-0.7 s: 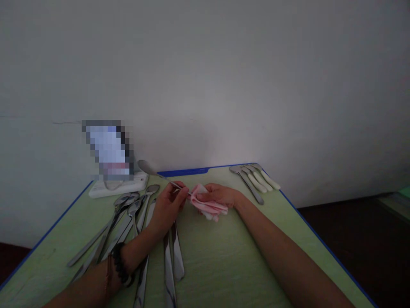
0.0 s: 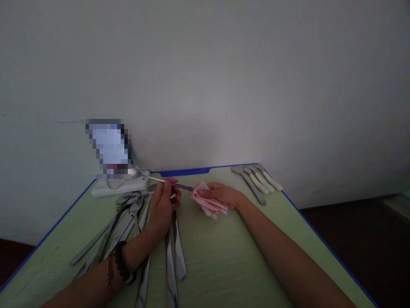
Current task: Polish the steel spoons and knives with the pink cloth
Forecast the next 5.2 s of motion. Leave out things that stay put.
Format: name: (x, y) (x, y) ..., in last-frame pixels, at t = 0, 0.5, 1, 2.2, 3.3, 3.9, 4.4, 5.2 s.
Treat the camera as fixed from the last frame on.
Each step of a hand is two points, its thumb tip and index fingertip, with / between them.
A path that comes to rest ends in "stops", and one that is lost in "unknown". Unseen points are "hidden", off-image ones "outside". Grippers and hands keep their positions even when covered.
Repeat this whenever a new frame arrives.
long steel spoon: (167, 181) (170, 182) (172, 183) (202, 178) stops
pink cloth: (208, 200) (208, 200) (214, 192) (214, 173) (212, 169) (209, 171) (207, 176) (207, 180)
left hand: (173, 179)/(176, 183) (179, 180)/(183, 185) (173, 185)/(167, 173) (196, 194)/(198, 191) (200, 199)/(195, 186) stops
right hand: (199, 192)/(197, 202) (198, 192)/(196, 198) (206, 185)/(203, 187) (220, 159)/(211, 164) (216, 161)/(210, 163) (212, 163)/(208, 165) (212, 163)/(201, 170) (204, 172)/(203, 176)

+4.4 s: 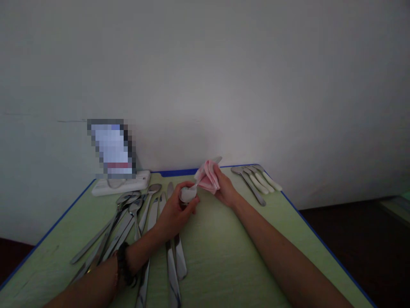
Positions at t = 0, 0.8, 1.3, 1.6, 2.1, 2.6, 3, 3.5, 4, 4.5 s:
pink cloth: (208, 176) (207, 180) (203, 177) (202, 178) (203, 168) (205, 169) (205, 171) (206, 171) (204, 173) (212, 167)
right hand: (213, 163)/(202, 170) (205, 172)/(204, 176) (205, 176)/(202, 175) (202, 177)/(199, 178) (208, 170)/(206, 176) (206, 172)/(203, 170) (204, 178)/(201, 175) (202, 178)/(200, 174) (196, 186)/(195, 182) (203, 174)/(204, 171)

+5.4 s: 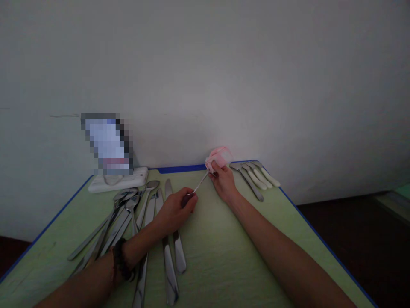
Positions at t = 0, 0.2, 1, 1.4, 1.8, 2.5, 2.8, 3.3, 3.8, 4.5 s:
long steel spoon: (206, 176) (207, 177) (202, 178) (199, 182) (203, 178) (202, 181) (203, 181) (203, 182) (201, 184) (198, 187)
pink cloth: (218, 159) (222, 159) (211, 161) (205, 164) (213, 159) (208, 162) (208, 163) (208, 163) (208, 163) (202, 168)
left hand: (197, 196)/(196, 201) (198, 196)/(196, 203) (198, 196)/(197, 198) (198, 198)/(198, 196) (199, 205)/(197, 184) (200, 206)/(200, 194) (201, 207)/(201, 197) (201, 204)/(203, 199) (198, 199)/(203, 201) (197, 198)/(194, 211)
right hand: (211, 162)/(212, 162) (216, 160)/(217, 160) (205, 164)/(204, 168) (202, 170)/(200, 173) (209, 161)/(209, 164) (204, 165)/(205, 169) (204, 166)/(204, 169) (205, 165)/(205, 169) (203, 166)/(204, 171) (198, 174)/(196, 176)

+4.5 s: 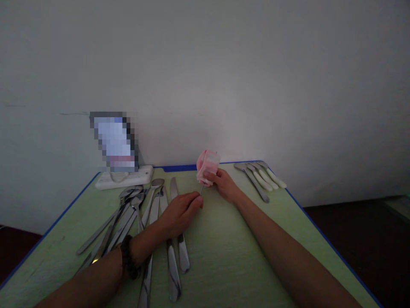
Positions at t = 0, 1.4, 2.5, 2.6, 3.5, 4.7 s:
long steel spoon: (203, 187) (209, 189) (204, 186) (202, 182) (176, 188) (184, 184)
pink cloth: (208, 167) (221, 162) (226, 162) (226, 162) (213, 170) (209, 168)
left hand: (202, 197)/(199, 210) (206, 207)/(196, 219) (195, 190)/(193, 193) (193, 186)/(188, 188) (192, 183)/(193, 181) (186, 181)/(190, 190)
right hand: (204, 173)/(202, 176) (221, 158)/(218, 163) (227, 158)/(223, 161) (227, 159)/(222, 161) (214, 170)/(208, 170) (213, 172)/(211, 167)

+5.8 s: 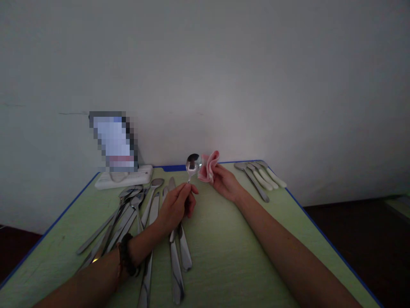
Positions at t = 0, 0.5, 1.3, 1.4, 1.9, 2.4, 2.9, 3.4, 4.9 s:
long steel spoon: (186, 191) (191, 197) (199, 191) (199, 190) (197, 192) (198, 187) stops
pink cloth: (209, 168) (204, 175) (214, 168) (217, 165) (206, 169) (205, 169) (213, 162) stops
left hand: (192, 183)/(197, 192) (199, 190)/(203, 201) (200, 193)/(205, 200) (201, 194)/(206, 201) (199, 193)/(202, 207) (199, 187)/(199, 204) (199, 192)/(201, 204) (197, 188)/(199, 201) (200, 192)/(201, 202)
right hand: (211, 166)/(210, 162) (208, 172)/(207, 169) (215, 163)/(217, 161) (217, 161)/(220, 159) (212, 160)/(208, 167) (208, 161)/(205, 167) (216, 158)/(212, 160) stops

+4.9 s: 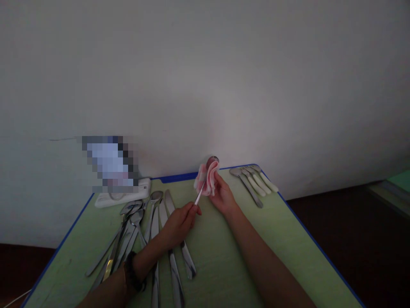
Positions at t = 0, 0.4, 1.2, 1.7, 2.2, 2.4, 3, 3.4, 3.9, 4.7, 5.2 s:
long steel spoon: (197, 201) (196, 202) (201, 208) (202, 208) (200, 208) (201, 208) (197, 202) (200, 201) (195, 200) (199, 200) (198, 202)
pink cloth: (207, 177) (202, 188) (207, 182) (213, 177) (208, 180) (212, 178) (208, 176) (216, 175) (207, 181) (216, 179) (211, 181)
left hand: (197, 206)/(199, 215) (197, 208)/(199, 216) (200, 217)/(196, 228) (200, 216)/(196, 227) (200, 215)/(195, 228) (200, 214)/(194, 230) (197, 208)/(201, 210) (196, 208)/(200, 201) (195, 206)/(197, 194) (193, 209)/(199, 207) (198, 212)/(203, 212)
right hand: (213, 171)/(208, 170) (204, 180)/(201, 177) (211, 176)/(209, 170) (217, 170)/(216, 166) (211, 174)/(210, 169) (217, 173)/(216, 167) (215, 169)/(206, 168) (220, 167)/(213, 167) (206, 173)/(202, 175) (213, 169)/(211, 174) (207, 174)/(203, 178)

